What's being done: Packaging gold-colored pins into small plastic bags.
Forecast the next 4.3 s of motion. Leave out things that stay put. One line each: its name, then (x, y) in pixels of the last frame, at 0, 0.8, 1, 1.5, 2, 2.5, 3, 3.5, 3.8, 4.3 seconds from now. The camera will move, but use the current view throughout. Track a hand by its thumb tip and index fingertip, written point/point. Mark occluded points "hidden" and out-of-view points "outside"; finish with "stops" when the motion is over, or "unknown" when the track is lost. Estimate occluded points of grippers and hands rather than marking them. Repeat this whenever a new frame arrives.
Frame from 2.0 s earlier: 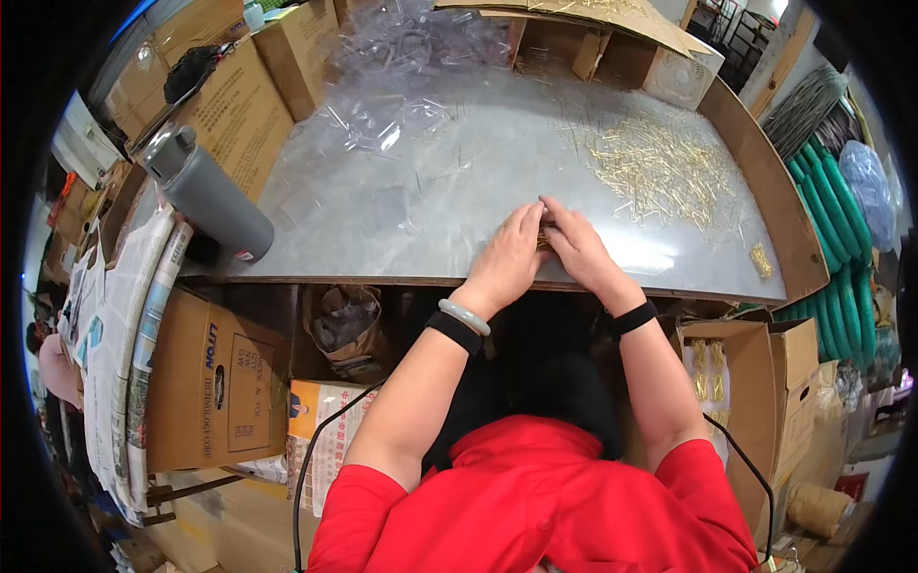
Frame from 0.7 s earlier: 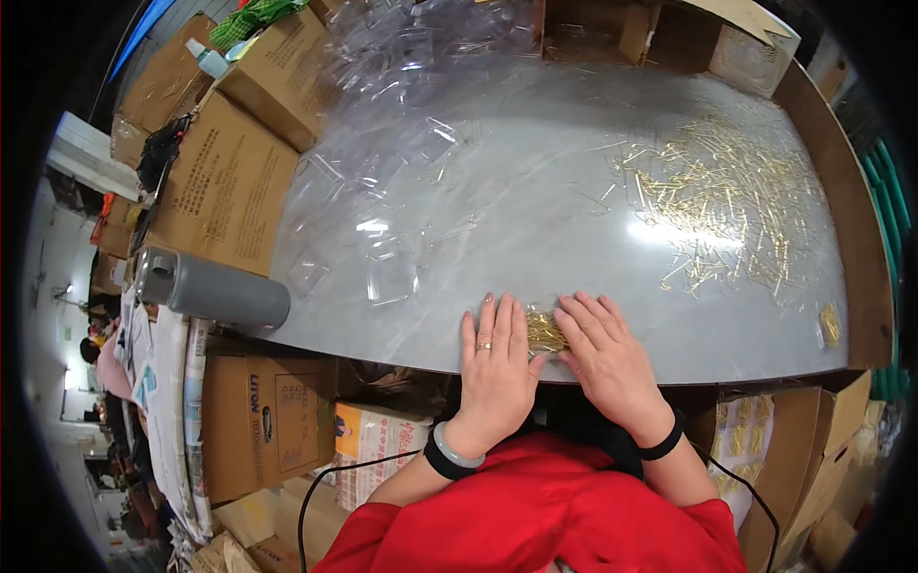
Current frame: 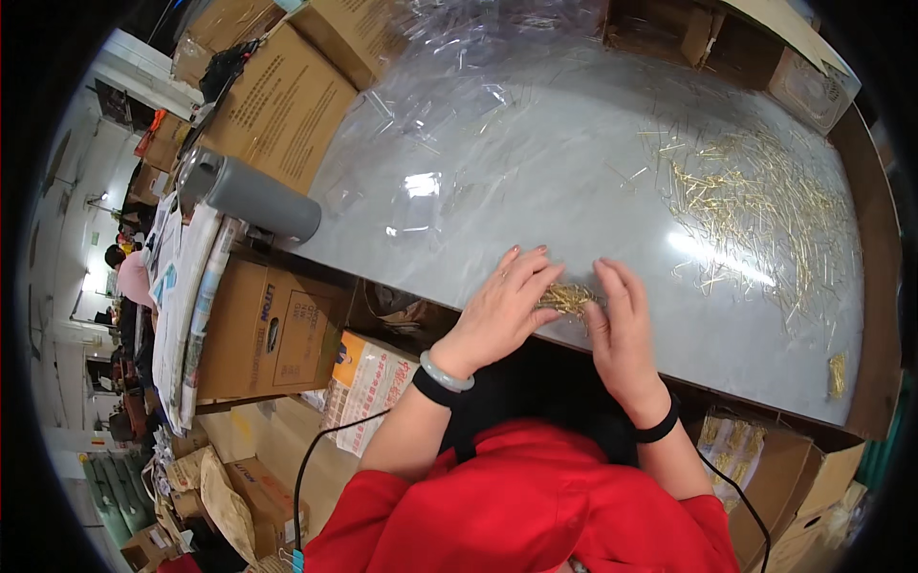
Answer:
left hand: (552, 315)/(560, 263) (452, 427)/(467, 428) (469, 435)/(480, 430) (475, 415)/(489, 412) (460, 379)/(472, 386) (432, 376)/(444, 381) (518, 338)/(517, 284) (554, 319)/(571, 273) (551, 314)/(568, 275) (550, 312)/(558, 272)
right hand: (588, 305)/(597, 264) (647, 445)/(653, 431) (673, 436)/(668, 431) (625, 448)/(613, 449) (618, 418)/(609, 419) (642, 378)/(641, 370) (618, 372)/(642, 347) (589, 321)/(594, 290) (592, 343)/(603, 333) (587, 329)/(596, 323)

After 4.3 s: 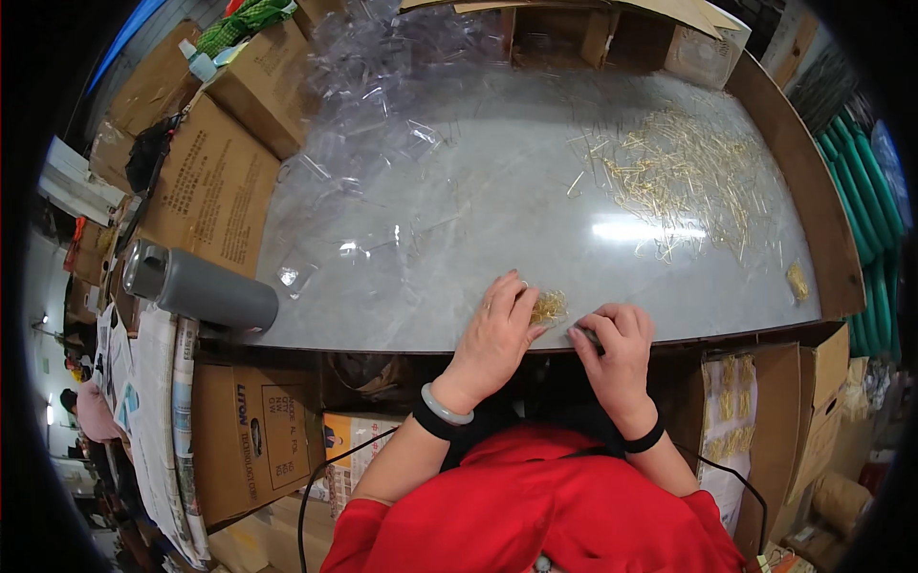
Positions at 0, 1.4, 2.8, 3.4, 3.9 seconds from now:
bunch of gold pins: (545, 307) (516, 315) (500, 407) (527, 309) (533, 317)
clear plastic blister pack: (377, 264) (377, 264) (498, 420) (525, 314) (532, 319)
left hand: (537, 327)/(536, 288) (471, 306)/(460, 268) (480, 381)/(485, 382) (524, 327)/(490, 275) (534, 335)/(519, 290)
right hand: (577, 330)/(585, 321) (549, 320)/(533, 294) (529, 400)/(502, 383) (556, 309)/(537, 285) (554, 339)/(552, 297)

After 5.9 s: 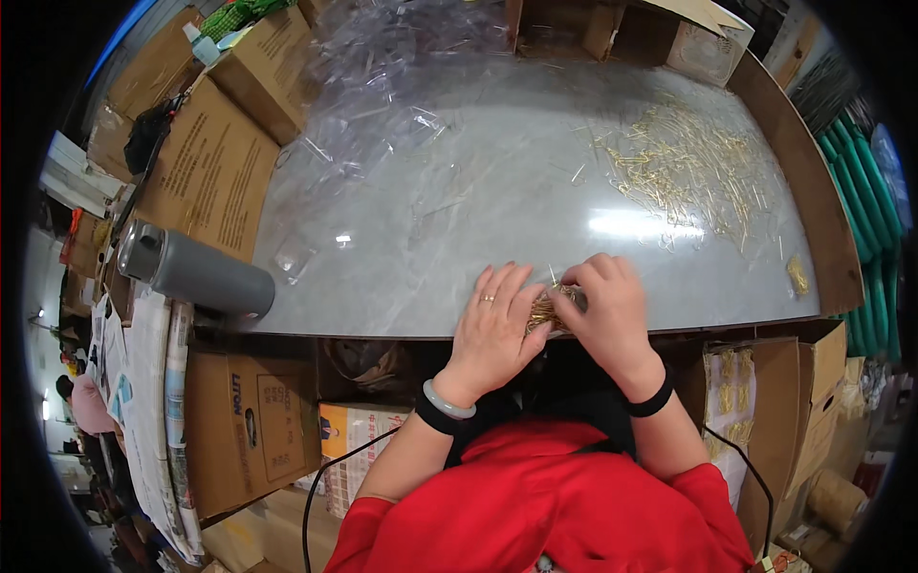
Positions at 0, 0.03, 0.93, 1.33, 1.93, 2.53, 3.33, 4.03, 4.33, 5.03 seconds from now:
bunch of gold pins: (546, 308) (547, 308) (533, 308) (533, 314) (556, 311) (492, 283) (497, 287) stops
clear plastic blister pack: (549, 308) (550, 308) (530, 306) (530, 311) (557, 308) (496, 279) (499, 285) stops
heap of clear plastic packs: (380, 72) (380, 72) (380, 72) (380, 72) (380, 72) (380, 72) (380, 72) (380, 72) (380, 72) (394, 56)
left hand: (546, 325)/(536, 284) (547, 325)/(537, 283) (546, 326)/(515, 268) (550, 325)/(519, 269) (551, 329)/(545, 290) (494, 303)/(475, 273) (501, 316)/(476, 282) stops
right hand: (570, 284)/(574, 273) (568, 285)/(572, 275) (537, 301)/(542, 287) (539, 299)/(540, 290) (577, 297)/(577, 283) (495, 123)/(488, 110) (503, 159)/(489, 136) (516, 119)/(516, 111) (493, 82)/(500, 66) (483, 45)/outside

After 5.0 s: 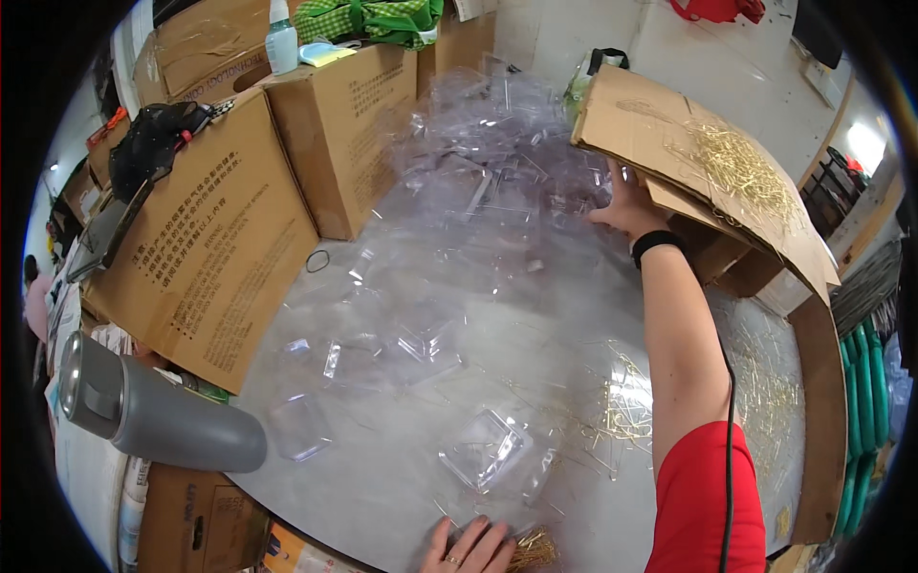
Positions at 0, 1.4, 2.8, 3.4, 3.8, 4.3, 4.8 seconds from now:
clear plastic blister pack: hidden (505, 466) (505, 466) (523, 457) (508, 310) hidden hidden
heap of clear plastic packs: (495, 186) (362, 392) stops
right hand: (593, 215)/(611, 155) (524, 340)/(520, 288) (546, 346)/(549, 339) (540, 426)/(526, 401) (504, 304)/(493, 276) (566, 331)/(557, 315) (551, 285)/(547, 285)

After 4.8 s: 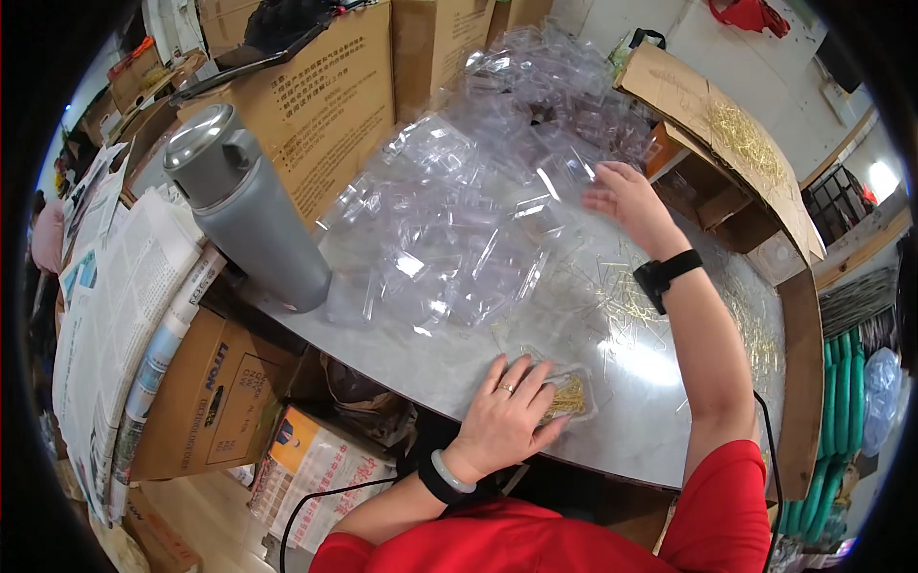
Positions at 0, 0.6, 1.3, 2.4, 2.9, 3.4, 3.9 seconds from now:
bunch of gold pins: (564, 397) (566, 406) (568, 415) (568, 412) (588, 400) stops
clear plastic blister pack: (567, 395) (568, 404) (569, 413) (569, 411) (588, 400) stops
bunch of gold pins: hidden hidden hidden (612, 373) (621, 417) (609, 409) (621, 418)
left hand: (560, 419)/(548, 389) (567, 428)/(557, 399) (561, 432)/(555, 402) (554, 418)/(549, 369) (528, 401)/(527, 374) (569, 445)/(587, 428) (584, 439)/(602, 408)
right hand: (590, 186)/(585, 188) (572, 347)/(546, 320) (577, 360)/(551, 336) (596, 390)/(596, 341) (629, 461)/(662, 418) (595, 432)/(603, 407) (619, 447)/(645, 425)

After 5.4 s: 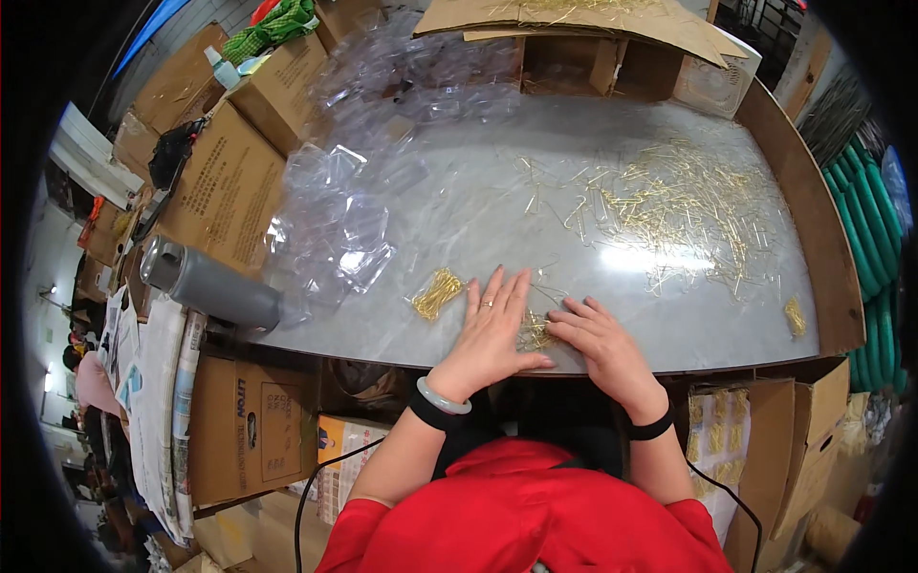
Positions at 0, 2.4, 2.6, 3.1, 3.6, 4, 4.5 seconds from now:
left hand: (545, 359)/(522, 271) (525, 352)/(526, 310) (534, 352)/(533, 310) (529, 348)/(514, 318) (515, 356)/(510, 309) (509, 348)/(505, 314) (509, 349)/(508, 308)
right hand: (572, 345)/(556, 325) (547, 354)/(547, 321) (546, 353)/(547, 320) (543, 354)/(542, 312) (546, 358)/(545, 312) (554, 341)/(551, 311) (548, 352)/(548, 312)

